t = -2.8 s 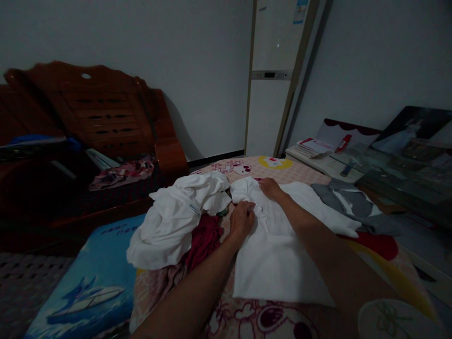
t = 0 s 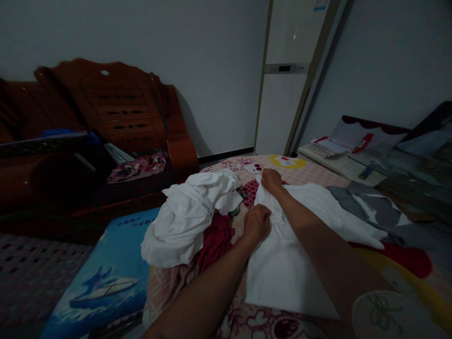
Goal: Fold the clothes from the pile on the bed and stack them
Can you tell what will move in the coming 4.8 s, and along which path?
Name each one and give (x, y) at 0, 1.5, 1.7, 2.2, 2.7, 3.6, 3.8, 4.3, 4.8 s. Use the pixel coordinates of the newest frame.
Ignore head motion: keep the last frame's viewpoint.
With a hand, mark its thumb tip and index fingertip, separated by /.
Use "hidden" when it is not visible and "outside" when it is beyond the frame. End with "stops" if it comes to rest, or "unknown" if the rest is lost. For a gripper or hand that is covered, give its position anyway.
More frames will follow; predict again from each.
white T-shirt: (286, 237) (286, 238) (286, 238) (284, 237) (289, 234) (295, 233) stops
left hand: (265, 217)/(271, 214) (266, 218)/(271, 214) (266, 219)/(271, 214) (267, 218)/(272, 214) (265, 216)/(270, 210) (262, 211)/(269, 208) (274, 224)/(282, 225) (278, 228)/(284, 234) (281, 224)/(286, 220)
right hand: (266, 178)/(262, 177) (261, 174)/(259, 171) (258, 176)/(256, 174) (261, 170)/(259, 170) (275, 173)/(270, 172) (304, 213)/(295, 209) (302, 214)/(294, 209) (303, 214)/(294, 208) (301, 213)/(300, 217)

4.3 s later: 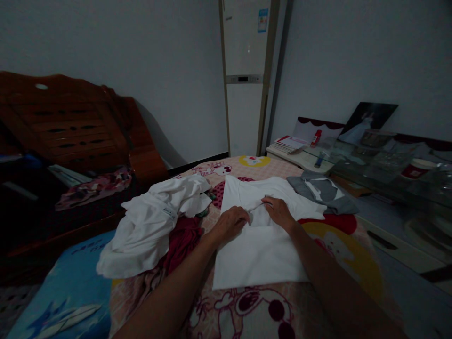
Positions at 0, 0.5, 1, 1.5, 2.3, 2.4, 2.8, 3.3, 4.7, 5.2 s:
left hand: (243, 221)/(249, 224) (246, 217)/(250, 212) (256, 221)/(261, 219) (257, 228)/(262, 222) (271, 215)/(274, 208) (272, 209)/(274, 202) (241, 204)/(247, 197) (242, 197)/(243, 204) stops
right hand: (266, 205)/(259, 201) (264, 204)/(265, 208) (265, 204)/(262, 200) (311, 197)/(307, 195) (270, 194)/(267, 187) (269, 194)/(267, 187) (292, 188)/(292, 188) unknown

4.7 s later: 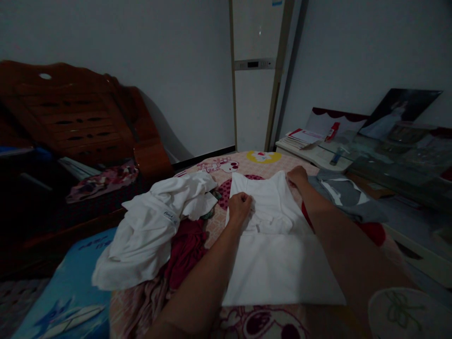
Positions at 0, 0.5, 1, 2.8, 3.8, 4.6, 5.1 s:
left hand: (248, 198)/(250, 204) (249, 198)/(250, 204) (249, 198)/(250, 204) (261, 206)/(264, 196) unknown

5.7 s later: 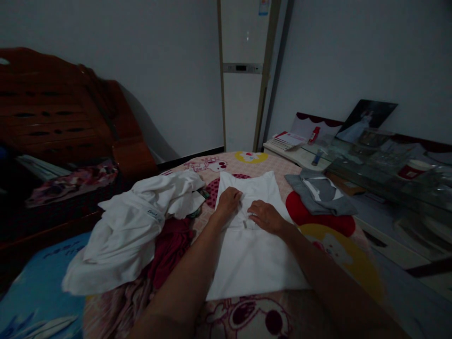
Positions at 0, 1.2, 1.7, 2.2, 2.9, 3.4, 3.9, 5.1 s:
left hand: (239, 193)/(241, 196) (240, 197)/(241, 192) (253, 206)/(253, 195) (259, 212)/(254, 194) (259, 211)/(255, 195) (259, 210)/(255, 194) (258, 209)/(254, 195) (217, 195)/(222, 189)
right hand: (250, 217)/(248, 215) (254, 213)/(250, 215) (259, 202)/(256, 206) (276, 201)/(284, 210) (280, 199)/(284, 204) (277, 191)/(279, 192) (267, 186)/(263, 183) (249, 207)/(245, 197)

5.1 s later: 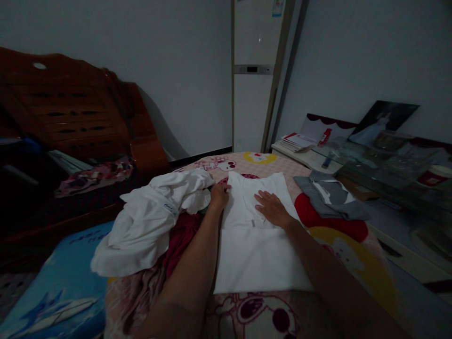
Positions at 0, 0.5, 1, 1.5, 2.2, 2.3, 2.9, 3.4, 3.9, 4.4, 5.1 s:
white T-shirt: (258, 228) (263, 226) (265, 227) (263, 229) (265, 230) (265, 230) (267, 215) (260, 206) (257, 203) (258, 201) (261, 201)
left hand: (226, 193)/(231, 188) (246, 195)/(247, 196) (256, 220)/(254, 220) (248, 236)/(245, 228) (251, 236)/(246, 235) (251, 236)/(248, 235) (249, 187)/(251, 185) (244, 179)/(247, 176) (240, 180)/(242, 171) (228, 202)/(227, 197) (228, 210)/(226, 198)
right hand: (257, 206)/(253, 197) (275, 191)/(269, 192) (286, 219)/(284, 220) (287, 237)/(289, 230) (289, 241)/(291, 240) (289, 241)/(290, 241) (290, 191)/(285, 191) (277, 180)/(271, 179) (274, 182)/(270, 180) (290, 209)/(288, 206) (294, 211)/(297, 213)

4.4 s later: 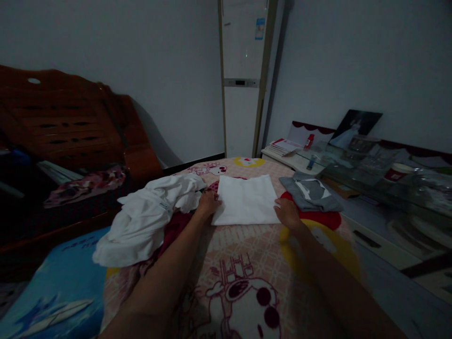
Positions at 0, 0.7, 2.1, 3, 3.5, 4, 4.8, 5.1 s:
white T-shirt: (246, 201) (249, 201) (248, 210) (249, 225) (251, 220) (254, 235) (255, 238) (256, 238)
left hand: (219, 203)/(218, 199) (219, 210)/(217, 199) (217, 237)/(221, 241) (224, 194)/(220, 193) (224, 192)/(224, 185) (212, 236)/(225, 234) (253, 230)/(258, 214) (255, 237)/(258, 217)
right hand: (276, 206)/(274, 205) (279, 208)/(283, 210) (284, 229)/(283, 236) (272, 193)/(273, 193) unknown

